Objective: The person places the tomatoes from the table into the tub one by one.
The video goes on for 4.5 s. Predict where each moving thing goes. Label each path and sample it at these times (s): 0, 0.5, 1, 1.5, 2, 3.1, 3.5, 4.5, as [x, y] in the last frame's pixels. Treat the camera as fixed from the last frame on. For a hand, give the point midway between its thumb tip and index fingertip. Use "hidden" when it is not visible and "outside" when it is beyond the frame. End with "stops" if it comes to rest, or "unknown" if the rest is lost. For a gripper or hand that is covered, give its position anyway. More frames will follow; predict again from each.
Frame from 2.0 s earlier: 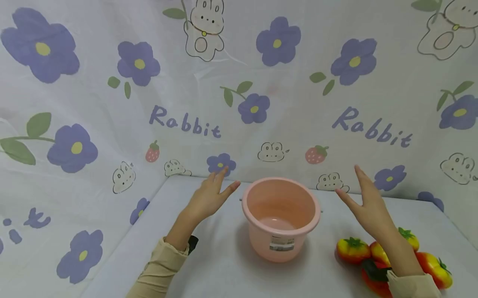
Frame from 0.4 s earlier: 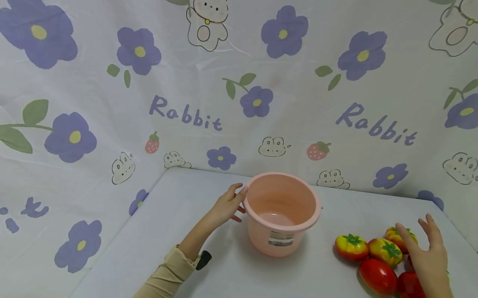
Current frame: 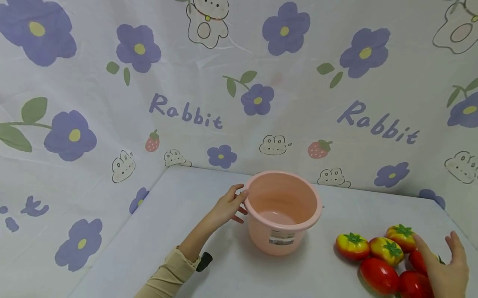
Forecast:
red-yellow tomato with green stem: [420, 262] [420, 262] [425, 262] [430, 262] [426, 246] [366, 193] [346, 181] [298, 172]
right hand: [424, 231] [425, 244] unknown

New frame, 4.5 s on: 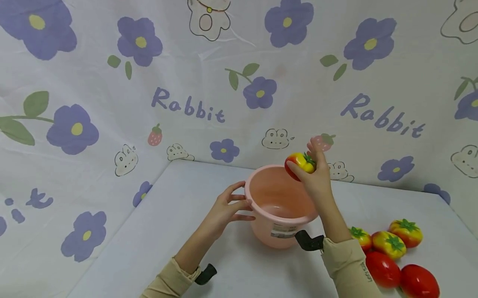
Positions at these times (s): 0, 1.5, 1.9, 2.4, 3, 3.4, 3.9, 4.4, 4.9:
red-yellow tomato with green stem: [300, 166] [269, 155] [265, 157] [273, 206] stops
right hand: [299, 150] [268, 139] [265, 140] [268, 140] [282, 144] [297, 150] [314, 155] unknown

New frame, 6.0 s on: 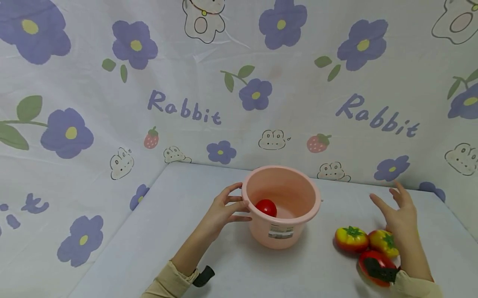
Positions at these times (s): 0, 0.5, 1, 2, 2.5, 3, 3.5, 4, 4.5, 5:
red-yellow tomato with green stem: [397, 231] [397, 231] [397, 231] [408, 228] [410, 221] [408, 202] [395, 183] [376, 169] [359, 161] [337, 156]
right hand: [377, 184] [387, 190] [395, 198] [399, 213] [403, 205] [403, 189] [387, 170] [367, 157] [350, 151] [329, 146]

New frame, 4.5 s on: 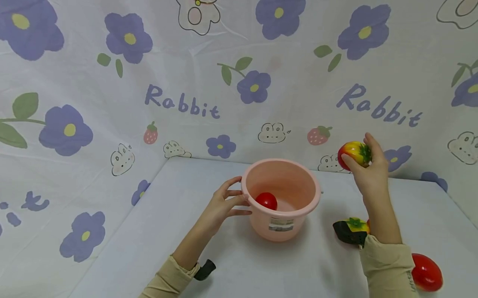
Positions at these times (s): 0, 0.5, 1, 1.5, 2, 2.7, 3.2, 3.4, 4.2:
red-yellow tomato with green stem: [355, 156] [331, 150] [309, 145] [294, 144] [278, 146] [261, 150] [284, 210] stops
right hand: [350, 144] [329, 140] [307, 136] [292, 135] [277, 137] [261, 141] [261, 142] [264, 144] [284, 150]

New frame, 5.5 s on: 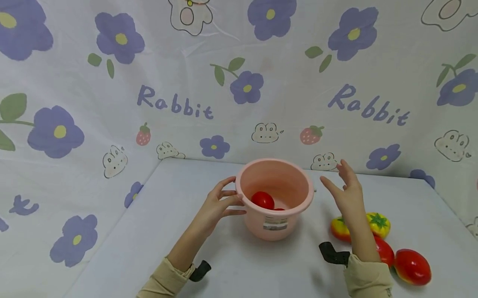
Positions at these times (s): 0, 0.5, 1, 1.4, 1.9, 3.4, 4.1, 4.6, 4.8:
oval red tomato: [412, 267] [412, 267] [412, 267] [412, 267] [412, 267] [409, 258] [404, 241] [387, 222] [380, 216]

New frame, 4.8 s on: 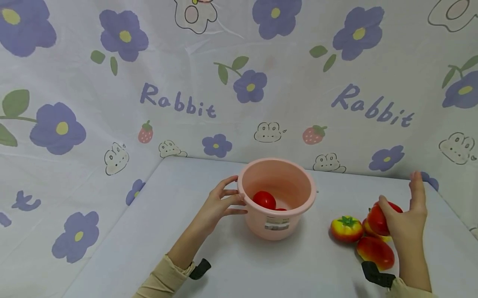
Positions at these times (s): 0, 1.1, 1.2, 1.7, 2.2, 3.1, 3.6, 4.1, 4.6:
oval red tomato: [384, 218] [336, 179] [331, 176] [307, 169] [290, 166] [273, 196] stops
right hand: [389, 181] [334, 144] [329, 142] [305, 134] [286, 131] [259, 136] [269, 140] [290, 145] [317, 153]

